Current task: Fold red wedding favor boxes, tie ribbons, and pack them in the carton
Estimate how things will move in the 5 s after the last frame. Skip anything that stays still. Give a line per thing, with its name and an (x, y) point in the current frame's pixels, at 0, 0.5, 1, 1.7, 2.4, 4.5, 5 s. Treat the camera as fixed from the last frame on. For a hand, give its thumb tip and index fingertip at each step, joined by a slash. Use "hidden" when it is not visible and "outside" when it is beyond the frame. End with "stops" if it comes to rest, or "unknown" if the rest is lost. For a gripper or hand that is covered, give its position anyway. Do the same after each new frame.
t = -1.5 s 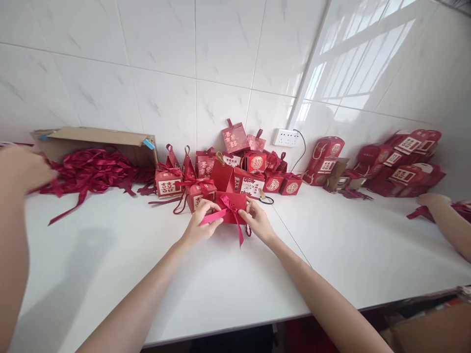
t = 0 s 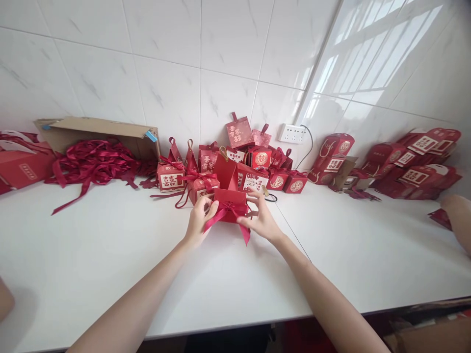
left hand: (218, 202)/(211, 210) (231, 217)/(224, 224) (236, 224)/(230, 230) stops
right hand: (237, 217)/(243, 197) (234, 221)/(252, 186) (230, 229)/(258, 187) stops

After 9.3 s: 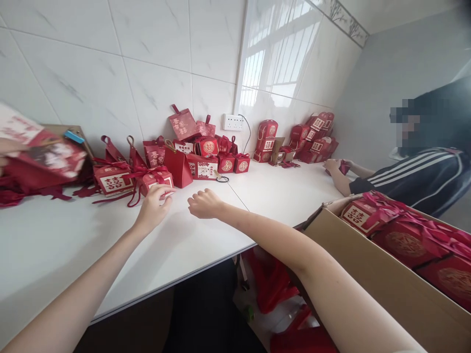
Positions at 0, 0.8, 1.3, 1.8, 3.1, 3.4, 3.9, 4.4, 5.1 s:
red double-happiness box with bow and cord handle: (157, 180) (151, 191) (146, 187) (142, 185) stops
cartoon couple favor box with loop handle: (44, 157) (142, 158) (113, 145) (153, 208) (160, 205) stops
left hand: (169, 197)/(175, 192) (151, 201)/(143, 193) (129, 194)/(125, 188) (169, 197)/(163, 188) (173, 188)/(157, 184) (168, 190)/(173, 189) (166, 196)/(178, 184) (166, 196)/(177, 184) (171, 196)/(176, 183)
right hand: (189, 207)/(192, 204) (148, 179)/(149, 173) (154, 144)/(143, 141) (184, 188)/(188, 190) (173, 194)/(182, 195) (174, 199)/(182, 187) (176, 197)/(182, 192) (182, 195)/(180, 194) (178, 196)/(182, 197)

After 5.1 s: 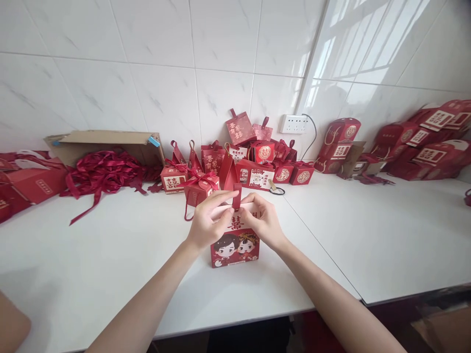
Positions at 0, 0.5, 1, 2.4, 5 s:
cartoon couple favor box with loop handle: (235, 240) (236, 240) (235, 240) (244, 205) hidden
left hand: (231, 209)/(238, 193) (232, 208)/(241, 203) (232, 210)/(240, 197) (226, 195)/(226, 198) unknown
right hand: (239, 209)/(242, 211) (239, 209)/(243, 211) (239, 209)/(242, 211) (255, 192)/(254, 197) unknown

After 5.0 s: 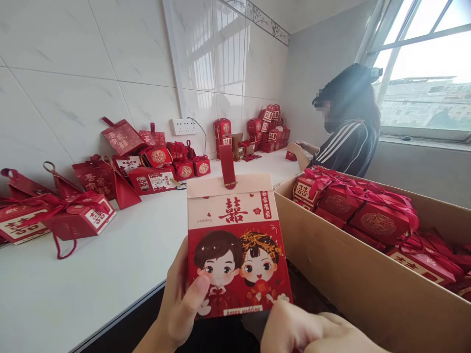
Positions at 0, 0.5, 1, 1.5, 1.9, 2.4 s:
cartoon couple favor box with loop handle: (235, 250) (243, 257) (257, 272) (268, 275) (271, 277) (272, 278)
left hand: (210, 264)/(213, 230) (218, 275)/(220, 240) (231, 293)/(230, 252) (243, 294)/(243, 254) (244, 298)/(242, 255) (247, 296)/(246, 256)

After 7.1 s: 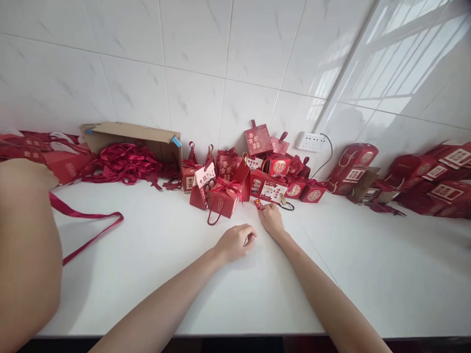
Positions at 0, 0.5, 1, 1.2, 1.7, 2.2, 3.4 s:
small red candy packet: (258, 204) (262, 211) (259, 220) (261, 221) (261, 229) stops
left hand: (251, 240)/(256, 242) (250, 220)/(246, 211) (252, 216)/(255, 210) (253, 216)/(257, 214) (254, 215)/(242, 237) (253, 217)/(249, 240) (256, 221)/(253, 234)
right hand: (261, 211)/(260, 208) (253, 213)/(259, 200) (251, 229)/(258, 213) (252, 233)/(261, 218) (251, 242)/(263, 235) stops

